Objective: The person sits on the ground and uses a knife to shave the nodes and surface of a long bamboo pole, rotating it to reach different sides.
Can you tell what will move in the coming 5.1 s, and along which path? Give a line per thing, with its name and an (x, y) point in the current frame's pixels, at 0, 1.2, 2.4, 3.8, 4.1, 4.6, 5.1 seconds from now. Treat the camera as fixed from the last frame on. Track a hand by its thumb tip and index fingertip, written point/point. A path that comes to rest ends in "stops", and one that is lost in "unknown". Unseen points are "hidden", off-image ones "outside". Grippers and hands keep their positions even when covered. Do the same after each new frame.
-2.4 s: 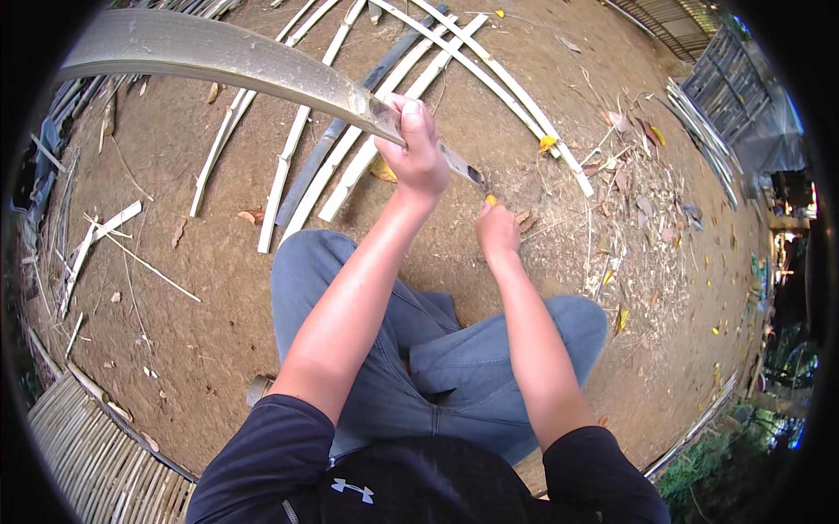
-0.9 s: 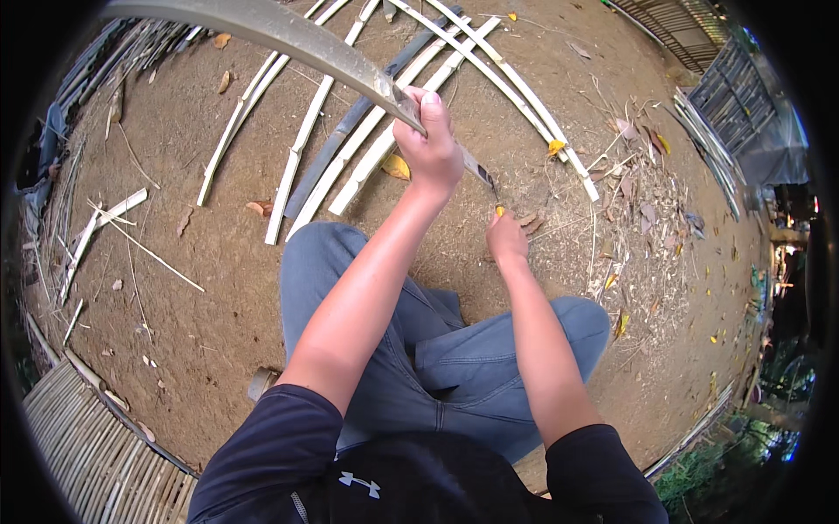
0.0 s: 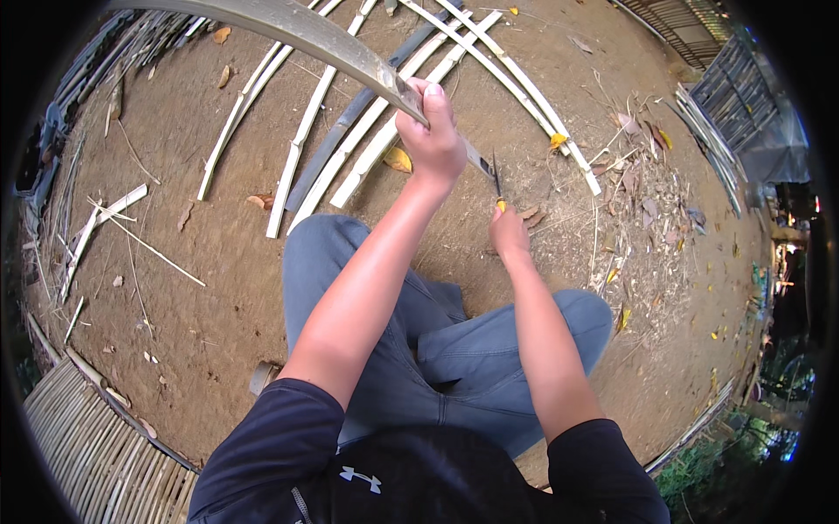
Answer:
long split bamboo pole: (343, 51) (321, 58) (332, 19) (314, 57) (332, 71) (339, 78) (293, 84)
knife with yellow handle: (499, 194) (500, 195) (500, 180) (527, 159) (512, 162) (503, 190) (511, 186)
left hand: (431, 85)/(437, 103) (417, 82)/(424, 102) (427, 88)/(436, 106) (404, 79)/(406, 96) (399, 72)/(411, 95) (399, 76)/(405, 92) (381, 94)/(386, 109)
right hand: (500, 199)/(508, 203) (497, 201)/(506, 205) (503, 194)/(513, 195) (516, 182)/(522, 188) (506, 190)/(513, 196) (507, 199)/(517, 204) (508, 195)/(519, 196)

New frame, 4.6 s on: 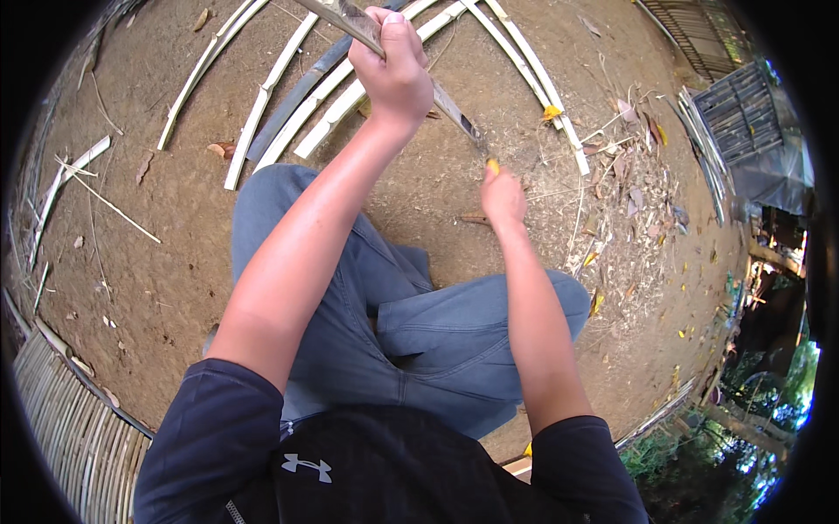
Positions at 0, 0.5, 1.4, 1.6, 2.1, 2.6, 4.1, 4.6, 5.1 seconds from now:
long split bamboo pole: (320, 7) (264, 11) (279, 15) (278, 13) (303, 10) (286, 10) (269, 13) (275, 9) (267, 15)
knife with yellow handle: (489, 157) (499, 154) (517, 134) (495, 151) (488, 163) (480, 152) (473, 149) (487, 164) (471, 140)
left hand: (393, 10)/(398, 29) (368, 28)/(371, 46) (377, 27)/(388, 44) (377, 26)/(388, 43) (391, 27)/(400, 45) (389, 30)/(389, 49) (373, 27)/(381, 47) (379, 26)/(386, 46) (379, 30)/(379, 49)
right hand: (492, 167)/(502, 174) (494, 163)/(506, 166) (499, 159)/(508, 166) (492, 166)/(503, 171) (489, 170)/(501, 174) (478, 171)/(489, 176) (481, 163)/(481, 178) (490, 170)/(497, 181) (480, 161)/(484, 174)

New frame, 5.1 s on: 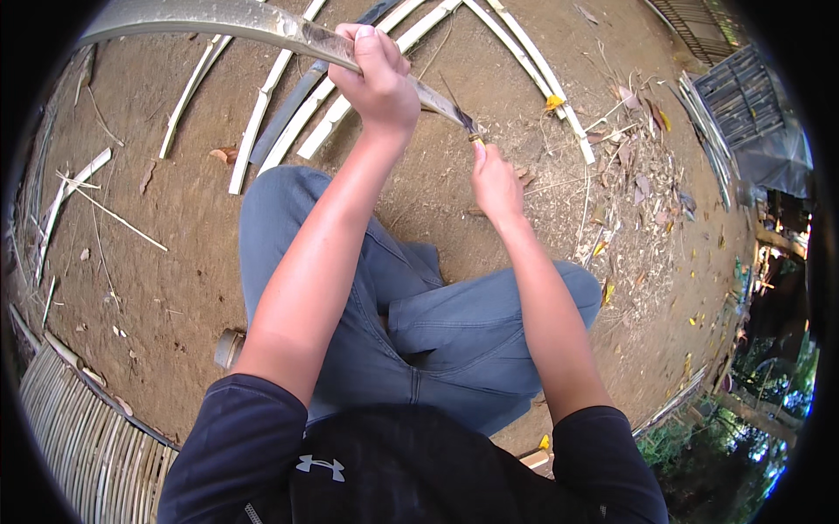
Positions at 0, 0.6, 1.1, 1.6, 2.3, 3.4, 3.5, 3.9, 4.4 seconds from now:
knife with yellow handle: (473, 135) (487, 149) (481, 141) (488, 149) (486, 150) (483, 144) (481, 143) (475, 139) (473, 140)

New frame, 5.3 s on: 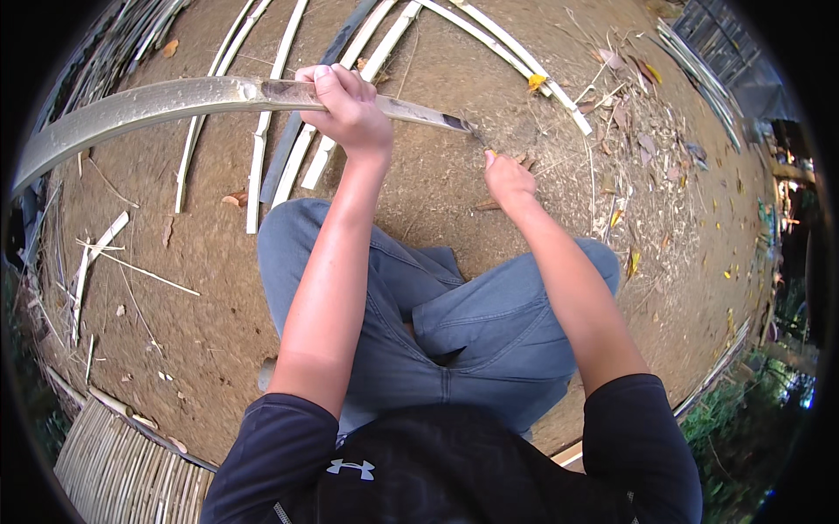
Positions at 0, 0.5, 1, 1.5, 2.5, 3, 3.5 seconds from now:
long split bamboo pole: (220, 93) (214, 100) (212, 94) (205, 100) (206, 95) stops

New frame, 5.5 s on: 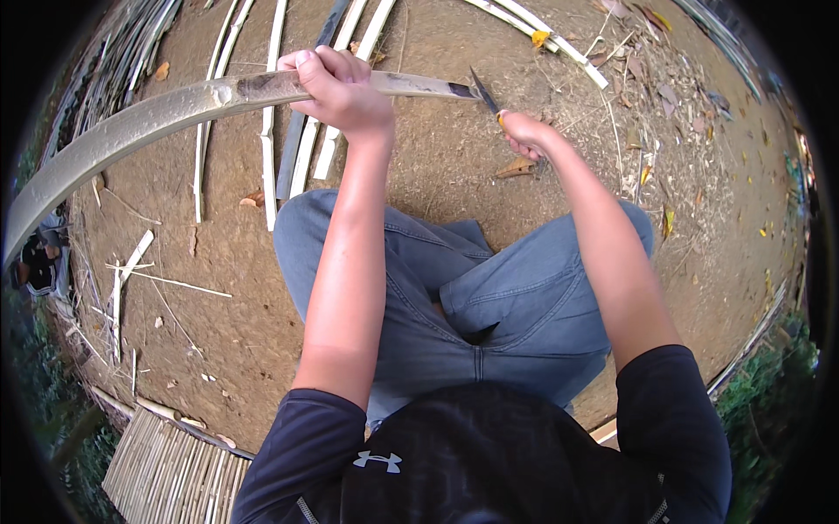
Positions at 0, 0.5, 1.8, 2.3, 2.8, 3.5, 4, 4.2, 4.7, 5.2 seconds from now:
long split bamboo pole: (195, 103) (196, 105) (193, 114) (196, 110) (212, 120) (227, 120) (217, 117) (220, 119) (219, 118) (217, 128)
knife with yellow handle: (497, 113) (515, 98) (478, 106) (499, 114) (491, 114) (495, 118) (496, 115) (500, 117) (496, 122) (474, 108)
right hand: (498, 113)/(509, 137) (520, 99)/(526, 117) (493, 114)/(504, 132) (505, 116)/(513, 134) (490, 114)/(506, 128) (496, 116)/(512, 128) (495, 118)/(511, 133) (500, 119)/(514, 132) (501, 127)/(517, 136) (486, 119)/(502, 127)

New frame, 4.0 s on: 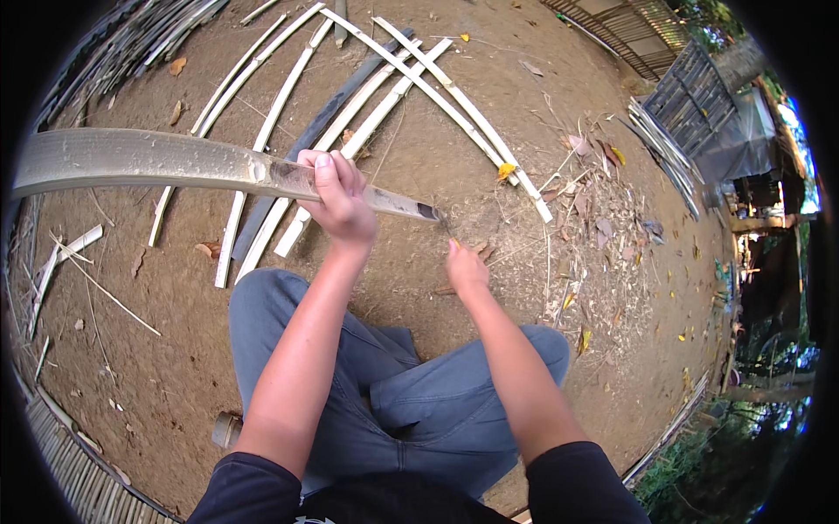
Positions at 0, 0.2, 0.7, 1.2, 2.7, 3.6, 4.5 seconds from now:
long split bamboo pole: (231, 166) (234, 170) (234, 170) (228, 178) (222, 175) (238, 58) (133, 266)
knife with yellow handle: (448, 236) (451, 238) (446, 241) (432, 226) (433, 223) (496, 253) (455, 266)
left hand: (321, 153)/(329, 170) (330, 154)/(337, 171) (334, 159)/(342, 177) (324, 157)/(334, 175) (312, 157)/(320, 174) (382, 131)/(379, 156) (248, 233)/(259, 249)
right hand: (447, 239)/(456, 253) (451, 240)/(459, 253) (450, 247)/(461, 257) (440, 239)/(451, 247) (439, 242)/(454, 245) (496, 259)/(483, 275) (456, 282)/(465, 279)

